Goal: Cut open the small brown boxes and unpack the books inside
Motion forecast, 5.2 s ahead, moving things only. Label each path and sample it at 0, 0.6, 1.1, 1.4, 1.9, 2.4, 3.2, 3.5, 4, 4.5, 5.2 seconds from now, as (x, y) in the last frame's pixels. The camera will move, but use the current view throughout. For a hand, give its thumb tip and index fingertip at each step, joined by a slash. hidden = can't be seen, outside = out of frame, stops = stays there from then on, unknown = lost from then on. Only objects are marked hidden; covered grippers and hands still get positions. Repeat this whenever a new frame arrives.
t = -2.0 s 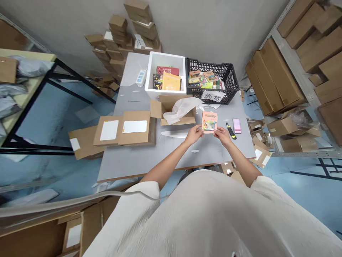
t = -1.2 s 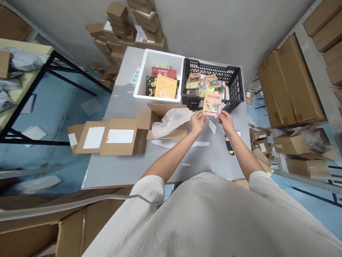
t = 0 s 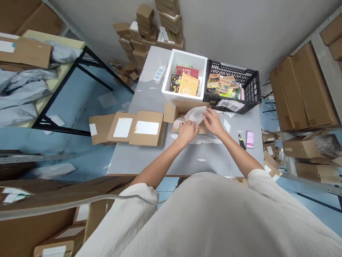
open small brown box: (188, 118) (190, 118) (192, 119) (193, 116) (194, 116) (197, 120) (182, 113) (153, 116) (77, 131) (93, 174) (93, 174)
taped small brown box with white label: (148, 129) (148, 129) (148, 129) (148, 129) (148, 129) (148, 129) (148, 129) (148, 129) (148, 129) (151, 130) (157, 128)
left hand: (197, 127)/(197, 125) (184, 127)/(189, 119) (178, 126)/(177, 114) (180, 128)/(179, 117) (180, 121)/(175, 115) (181, 126)/(181, 122) (163, 133)/(162, 127) (131, 143)/(129, 137) (50, 173)/(38, 166) (94, 157)/(88, 149) (142, 144)/(144, 137)
right hand: (202, 118)/(200, 113) (194, 126)/(192, 123) (204, 120)/(206, 112) (209, 120)/(209, 119) (205, 123)/(209, 120) (207, 132)/(208, 127) (197, 127)/(196, 120) (173, 128)/(172, 120) (96, 138)/(92, 132) (111, 139)/(112, 135) (162, 141)/(161, 137)

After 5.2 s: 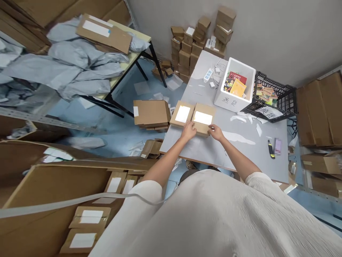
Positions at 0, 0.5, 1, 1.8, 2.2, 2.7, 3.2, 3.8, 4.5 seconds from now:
taped small brown box with white label: (203, 119) (212, 123) (237, 131) (240, 134) (239, 134) (238, 137) stops
left hand: (195, 129)/(197, 124) (205, 134)/(206, 128) (228, 139)/(231, 132) (231, 141)/(231, 135) (231, 141)/(230, 134) (231, 135)/(230, 124) (235, 130)/(231, 122) (233, 131)/(229, 129) (233, 136)/(232, 125)
right hand: (209, 130)/(208, 127) (220, 134)/(219, 132) (244, 142)/(242, 141) (246, 136)/(246, 130) (244, 134)/(246, 129) (251, 139)/(252, 136) (256, 134)/(257, 131) (253, 137)/(254, 138) (253, 142)/(256, 132)

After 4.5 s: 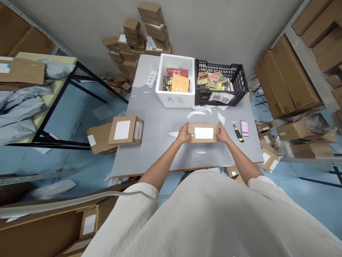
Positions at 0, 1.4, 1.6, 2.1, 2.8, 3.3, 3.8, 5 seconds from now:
taped small brown box with white label: (203, 133) (200, 132) (201, 132) (204, 128) (204, 131) (199, 128) (186, 126) (193, 128)
left hand: (191, 135)/(189, 123) (192, 131)/(187, 121) (194, 130)/(187, 120) (193, 126)/(188, 122) (198, 137)/(202, 132) (196, 135)/(196, 130) (181, 131)/(184, 127) (182, 134)/(186, 129)
right hand: (215, 134)/(218, 122) (211, 130)/(214, 122) (212, 129)/(217, 122) (219, 126)/(220, 126) (217, 134)/(218, 130) (213, 131)/(213, 125) (192, 132)/(190, 129) (201, 135)/(201, 131)

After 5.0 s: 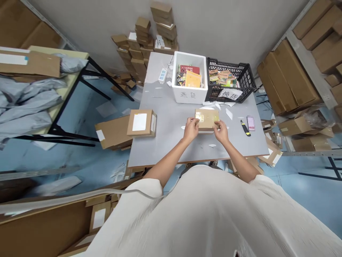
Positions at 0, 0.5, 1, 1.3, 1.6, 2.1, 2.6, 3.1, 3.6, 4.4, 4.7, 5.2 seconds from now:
taped small brown box with white label: (207, 120) (227, 119) (218, 119) (213, 122) stops
black and yellow utility knife: (245, 128) (245, 128) (245, 128) (245, 128) (245, 128) (245, 128) (243, 125) (240, 126) (242, 121) (212, 121) stops
left hand: (196, 125)/(200, 121) (217, 124)/(219, 120) (216, 121)/(211, 116) (202, 126)/(201, 121) (201, 128)/(200, 121) (211, 133)/(215, 128) (212, 132)/(213, 125) (211, 132)/(212, 125) (210, 133)/(212, 126) (207, 136)/(210, 127) stops
right hand: (214, 127)/(214, 123) (234, 123)/(234, 118) (223, 129)/(223, 122) (221, 131)/(221, 125) (221, 133)/(222, 126) (226, 131)/(226, 126) (241, 131)/(241, 129) (240, 132)/(240, 129) (239, 122)/(239, 122) (213, 122)/(211, 121) stops

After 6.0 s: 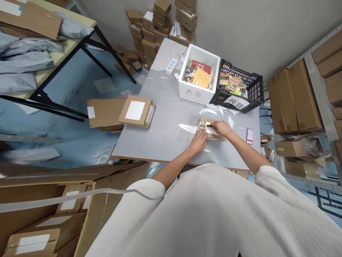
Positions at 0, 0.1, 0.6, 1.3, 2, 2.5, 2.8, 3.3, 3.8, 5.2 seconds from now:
black and yellow utility knife: (211, 126) (212, 126) (215, 126) (228, 131) (241, 135) (238, 136) (238, 135) (233, 134) (235, 135) (235, 138)
left hand: (204, 142)/(209, 133) (203, 142)/(209, 133) (203, 141)/(209, 132) (203, 138)/(207, 131) (209, 135)/(210, 129) (214, 138)/(215, 132) (213, 140)/(216, 130) stops
right hand: (212, 127)/(211, 127) (213, 127)/(211, 127) (216, 128)/(215, 128) (229, 131)/(227, 132) (241, 137)/(239, 136) (238, 138)/(234, 137) (237, 137)/(234, 136) (233, 134)/(230, 134) (232, 138)/(232, 140) (232, 139)/(231, 141)

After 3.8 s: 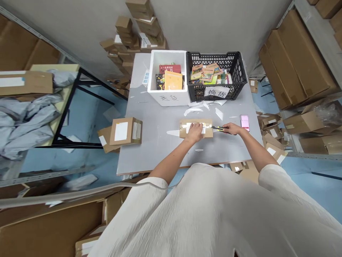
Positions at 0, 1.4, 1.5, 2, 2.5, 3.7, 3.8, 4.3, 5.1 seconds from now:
black and yellow utility knife: (220, 128) (220, 131) (218, 130) (220, 132) (221, 129) (226, 126) (227, 126) (206, 120) (207, 130)
left hand: (201, 137)/(203, 128) (202, 136)/(205, 128) (202, 136)/(205, 128) (202, 136)/(205, 127) (201, 127)/(202, 121) (201, 130)/(204, 119) (201, 129)/(204, 120) (196, 136)/(196, 128) (190, 130)/(192, 127)
right hand: (220, 132)/(222, 133) (220, 133)/(221, 134) (219, 132)/(220, 134) (219, 134)/(221, 136) (222, 129)/(221, 129) (225, 130)/(226, 124) (226, 129)/(226, 124) (207, 125)/(206, 120) (206, 134)/(206, 130)

